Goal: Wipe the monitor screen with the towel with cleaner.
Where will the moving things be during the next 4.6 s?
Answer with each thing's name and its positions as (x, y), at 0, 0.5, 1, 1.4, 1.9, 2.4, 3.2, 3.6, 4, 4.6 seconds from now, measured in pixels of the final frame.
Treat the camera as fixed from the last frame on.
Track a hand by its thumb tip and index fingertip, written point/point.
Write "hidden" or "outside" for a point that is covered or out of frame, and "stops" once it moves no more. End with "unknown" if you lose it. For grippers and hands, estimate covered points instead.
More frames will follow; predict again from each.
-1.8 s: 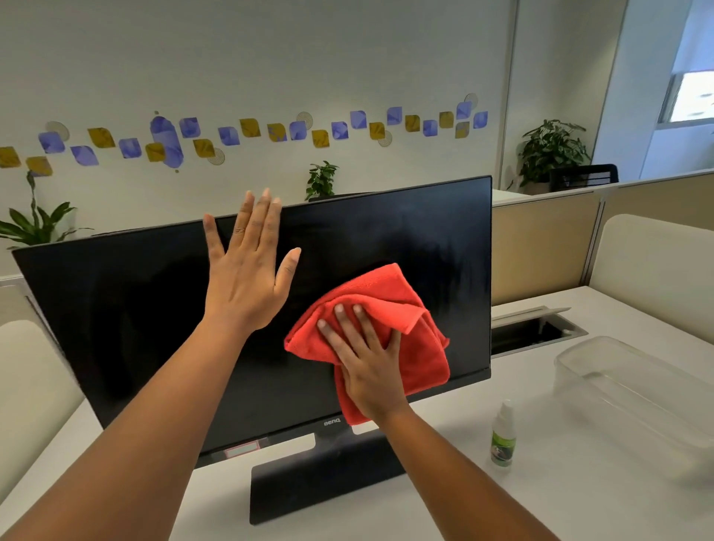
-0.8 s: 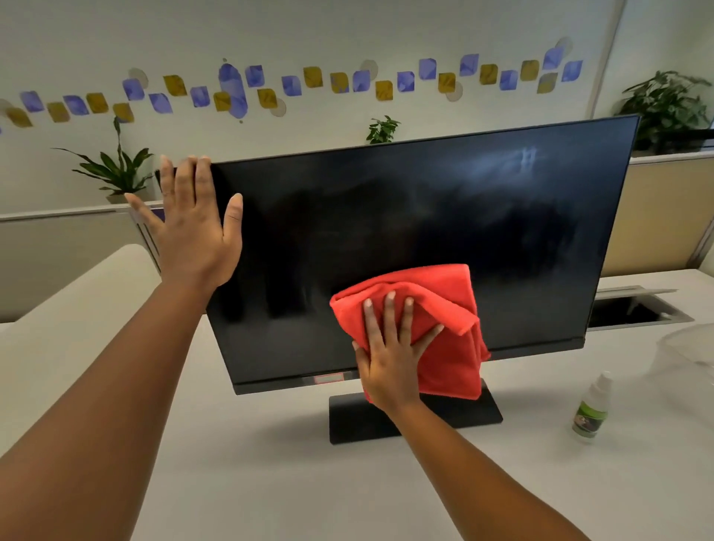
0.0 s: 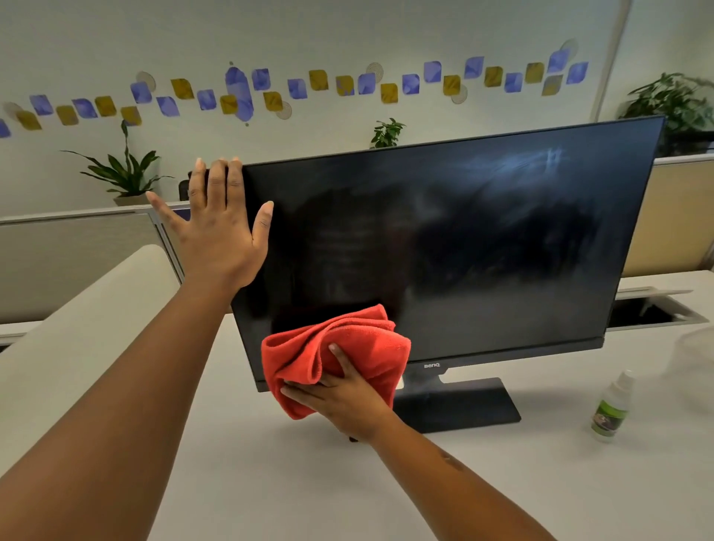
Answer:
red microfiber towel: (337, 355) (504, 353) (564, 328) (496, 350) (581, 345) (559, 333) (518, 259) (589, 227) (517, 202) (537, 231)
left hand: (263, 200)/(232, 158) (262, 198)/(234, 158) (333, 183)/(301, 136) (388, 180)/(362, 135) (389, 176)/(360, 139) (390, 178)/(361, 141) (391, 179)/(362, 134) (389, 178)/(362, 134) (395, 172)/(362, 135) (405, 180)/(362, 129)
right hand: (329, 405)/(291, 382) (471, 398)/(442, 367) (547, 312)/(576, 283) (479, 327)/(519, 316) (587, 320)/(619, 327) (554, 305)/(588, 302) (457, 248)/(482, 212) (560, 184)/(614, 165) (459, 162)/(517, 129) (480, 222)/(514, 175)

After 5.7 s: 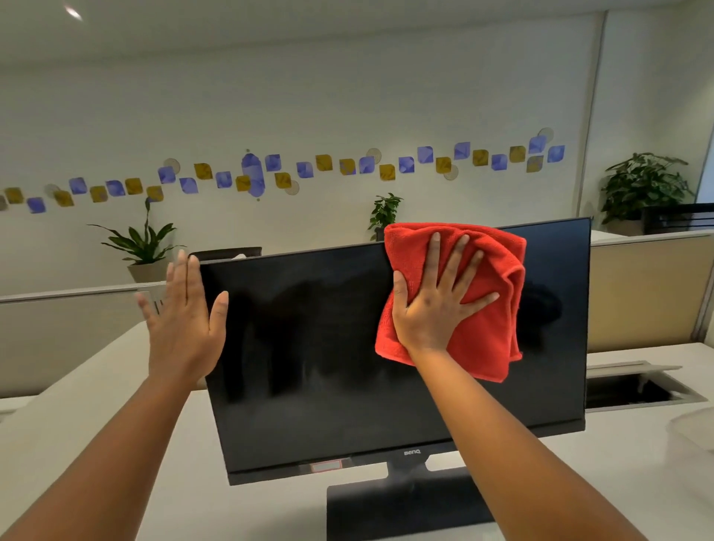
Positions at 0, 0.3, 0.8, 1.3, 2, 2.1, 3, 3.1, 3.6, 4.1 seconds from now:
red microfiber towel: (455, 299) (415, 281) (366, 339) (361, 316) (299, 425) (305, 433) (485, 392) (455, 378) (488, 384) (585, 345)
left hand: (244, 284)/(211, 249) (240, 271)/(218, 239) (248, 274)/(220, 238) (241, 271)/(219, 240) (242, 272)/(220, 240) (241, 273)/(219, 240) (302, 270)/(275, 224) (341, 267)/(320, 215) (383, 267)/(365, 217) (382, 263)/(366, 216)
right hand: (411, 263)/(454, 233) (350, 263)/(383, 224) (312, 363)/(310, 315) (304, 319)/(315, 273) (276, 463)/(255, 435) (287, 468)/(266, 443) (445, 387)/(444, 354) (412, 377)/(417, 339) (442, 386)/(457, 341) (560, 307)/(600, 293)

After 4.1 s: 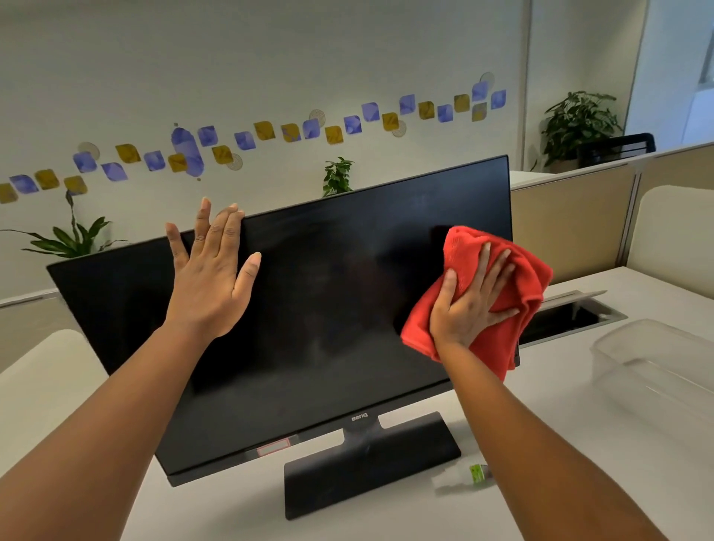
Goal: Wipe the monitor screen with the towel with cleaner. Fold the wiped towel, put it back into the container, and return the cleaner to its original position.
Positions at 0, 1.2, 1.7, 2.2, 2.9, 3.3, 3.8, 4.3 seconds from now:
red microfiber towel: (480, 299) (373, 421) outside outside outside outside outside outside
left hand: (257, 251)/(235, 200) (286, 285)/(300, 261) (315, 448)/(313, 448) (269, 443)/(262, 442) outside outside outside outside
right hand: (453, 267)/(490, 247) (358, 329)/(340, 355) (353, 459)/(336, 480) (391, 463)/(373, 453) outside (424, 539)/(408, 527) (417, 523)/(410, 515) outside/(434, 533)

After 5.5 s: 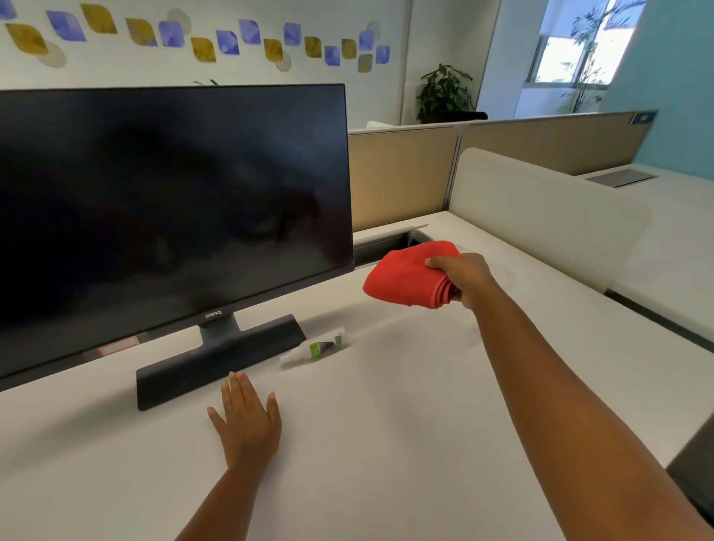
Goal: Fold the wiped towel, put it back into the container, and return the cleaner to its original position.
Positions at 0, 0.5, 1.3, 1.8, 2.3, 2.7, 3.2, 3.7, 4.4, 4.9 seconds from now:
red microfiber towel: (413, 276) (471, 247) (460, 272) (452, 276) (445, 278) (453, 274) stops
small white spray bottle with green label: (316, 349) (316, 349) (316, 349) (316, 349) (316, 349) (316, 349) (311, 351) (384, 249) (418, 257) (413, 261)
left hand: (268, 390)/(234, 370) (274, 382)/(241, 371) (275, 383)/(247, 369) (276, 383)/(248, 369) (278, 381)/(247, 366) (279, 381)/(247, 364) (281, 380)/(247, 363) (282, 381)/(251, 361) (284, 381)/(255, 360) (289, 381)/(257, 360)
right hand: (427, 259)/(444, 259) (475, 238)/(487, 244) (452, 289)/(449, 273) (435, 300)/(436, 282) (436, 303)/(432, 288) (373, 267)/(367, 264) (315, 355)/(305, 336) (376, 261)/(383, 243) (411, 260)/(420, 253) (410, 265)/(415, 257)

